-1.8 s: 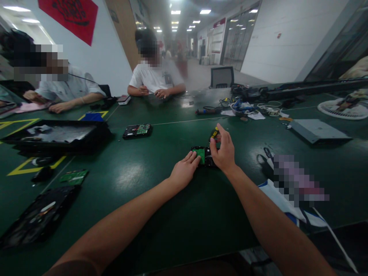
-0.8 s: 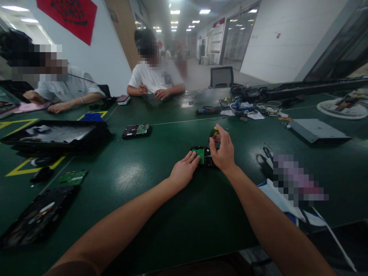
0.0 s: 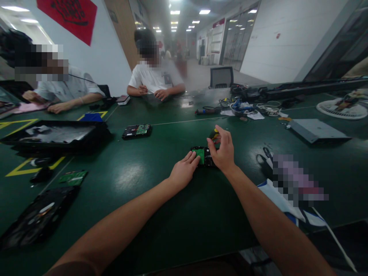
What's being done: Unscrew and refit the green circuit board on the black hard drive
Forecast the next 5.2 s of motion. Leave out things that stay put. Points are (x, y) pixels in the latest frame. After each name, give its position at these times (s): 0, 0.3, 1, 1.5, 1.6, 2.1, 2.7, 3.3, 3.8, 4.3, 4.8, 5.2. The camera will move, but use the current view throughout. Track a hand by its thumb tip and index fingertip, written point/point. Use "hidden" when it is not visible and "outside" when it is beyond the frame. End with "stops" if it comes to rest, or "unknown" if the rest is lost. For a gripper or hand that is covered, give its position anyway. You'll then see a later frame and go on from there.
yellow and black screwdriver: (213, 134) (214, 134) (213, 134) (213, 134) (213, 134) (213, 134) (214, 134) (215, 134) (228, 135) (223, 144) (216, 150) (221, 146)
left hand: (196, 165)/(200, 157) (196, 165)/(200, 157) (196, 165)/(200, 157) (195, 165)/(200, 157) (195, 165)/(200, 157) (195, 165)/(200, 157) (196, 165)/(200, 157) (195, 165)/(200, 157) (196, 165)/(201, 156) (194, 162)/(193, 149) (180, 151)/(179, 145) (194, 158)/(185, 145)
right hand: (210, 140)/(216, 125) (211, 140)/(216, 124) (211, 140)/(216, 124) (211, 140)/(216, 124) (212, 140)/(216, 124) (211, 140)/(216, 124) (211, 140)/(217, 124) (212, 140)/(218, 123) (224, 136)/(228, 121) (220, 146)/(220, 141) (210, 149)/(214, 152) (216, 147)/(219, 145)

